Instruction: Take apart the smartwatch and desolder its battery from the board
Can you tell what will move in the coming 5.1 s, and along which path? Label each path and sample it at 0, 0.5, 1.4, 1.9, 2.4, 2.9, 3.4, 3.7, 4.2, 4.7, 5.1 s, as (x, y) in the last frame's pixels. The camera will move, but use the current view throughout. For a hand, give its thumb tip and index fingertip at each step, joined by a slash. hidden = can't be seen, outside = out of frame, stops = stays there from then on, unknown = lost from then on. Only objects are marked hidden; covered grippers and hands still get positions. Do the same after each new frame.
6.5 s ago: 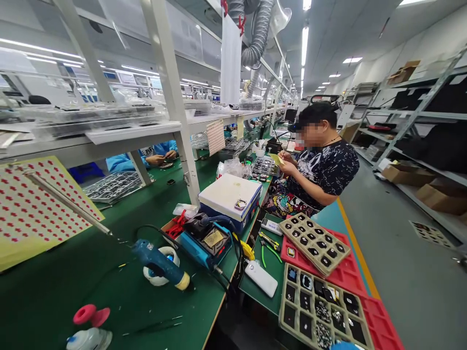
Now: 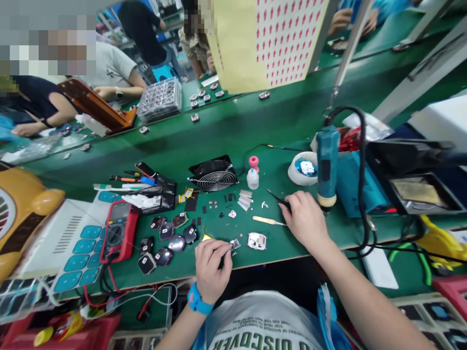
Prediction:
black tweezers: (278, 199) (289, 209) stops
silver-edged dark watch screen: (147, 263) (147, 263) (147, 263) (147, 263) (144, 275) (150, 273) stops
left hand: (225, 248)/(232, 248) (226, 249)/(231, 249) (220, 256)/(224, 256) (178, 268)/(182, 266) (144, 278)/(139, 266) (145, 256)/(152, 244) (159, 236)/(164, 225) (161, 235)/(165, 224) (157, 234)/(159, 225) (181, 225)/(180, 214) (182, 227)/(185, 215)
right hand: (280, 201)/(283, 206) (256, 198)/(257, 203) (255, 209)/(261, 209) (259, 248)/(268, 249) unknown

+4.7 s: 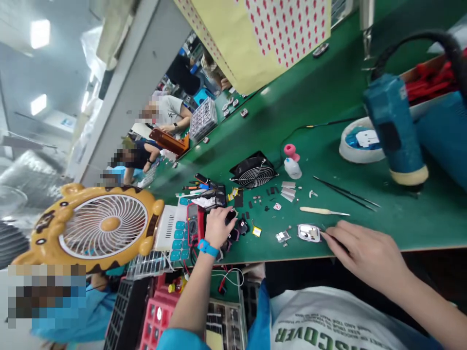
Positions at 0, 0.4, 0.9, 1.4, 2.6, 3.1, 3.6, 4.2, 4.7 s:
silver-edged dark watch screen: (220, 254) (220, 254) (220, 254) (220, 254) (220, 254) (220, 254) (220, 254) (223, 248) (226, 244)
left hand: (235, 217)/(232, 208) (235, 219)/(236, 209) (237, 214)/(241, 205) (229, 220)/(230, 207) (224, 225)/(226, 212) (217, 227)/(219, 217) (217, 238)/(218, 231) (230, 244)/(229, 228) (227, 246)/(227, 229)

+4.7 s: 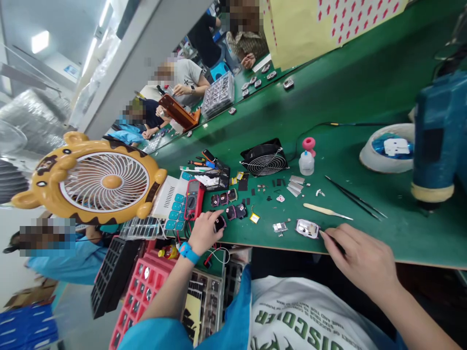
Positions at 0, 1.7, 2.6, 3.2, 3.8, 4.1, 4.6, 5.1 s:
small watch circuit board: (279, 227) (279, 227) (281, 225) (275, 233) (274, 232) (272, 231) stops
open silver watch case: (307, 228) (307, 228) (306, 226) (303, 215) stops
black tweezers: (355, 198) (355, 198) (355, 198) (355, 198) (355, 198) (355, 198) (355, 198) (338, 188)
cream-handled pry knife: (326, 211) (326, 211) (326, 211) (326, 211) (326, 211) (319, 206) (320, 204) (322, 184)
left hand: (220, 226)/(223, 210) (228, 224)/(231, 215) (278, 228)/(278, 227) (272, 230)/(276, 232) (268, 230)/(266, 238) (267, 230)/(258, 247) (267, 229)/(261, 246) (266, 230)/(262, 247)
right hand: (321, 231)/(327, 238) (320, 229)/(320, 237) (304, 231)/(299, 223) (303, 225)/(300, 218) (326, 221)/(333, 232) (317, 208)/(320, 212) (324, 206)/(323, 212) (321, 188)/(321, 193)

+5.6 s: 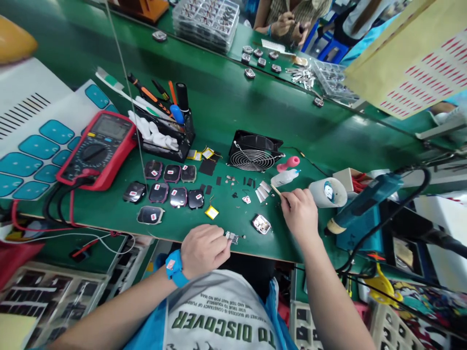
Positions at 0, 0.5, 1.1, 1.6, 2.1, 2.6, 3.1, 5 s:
small watch circuit board: (231, 237) (232, 237) (234, 239) (237, 239) (235, 238) (246, 241) hidden hidden
open silver watch case: (261, 225) (261, 225) (261, 225) (261, 225) (261, 225) (261, 225) (261, 225) (302, 112)
black tweezers: hidden hidden (301, 211) (309, 224) (308, 259) (293, 239) (297, 228) (290, 225)
cream-handled pry knife: (278, 192) (278, 191) (294, 198) stops
left hand: (228, 237)/(216, 257) (227, 237)/(216, 257) (231, 236)/(219, 256) (232, 237)/(220, 255) (233, 238)/(234, 235) (245, 246)/(249, 241) (247, 242)/(248, 245) unknown
right hand: (283, 195)/(279, 199) (283, 194)/(280, 199) (299, 203)/(296, 207) (305, 229)/(309, 231) (293, 251)/(291, 250) (286, 242)/(280, 251) (287, 242)/(285, 237) (310, 89)/(303, 98)

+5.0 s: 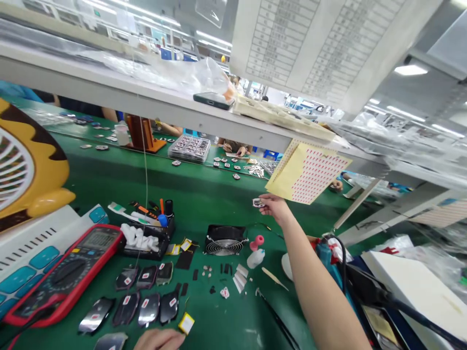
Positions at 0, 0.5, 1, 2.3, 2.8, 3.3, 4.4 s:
dark blue soldering iron: (416, 313) (416, 313) (416, 313) (416, 313) (381, 334) outside outside

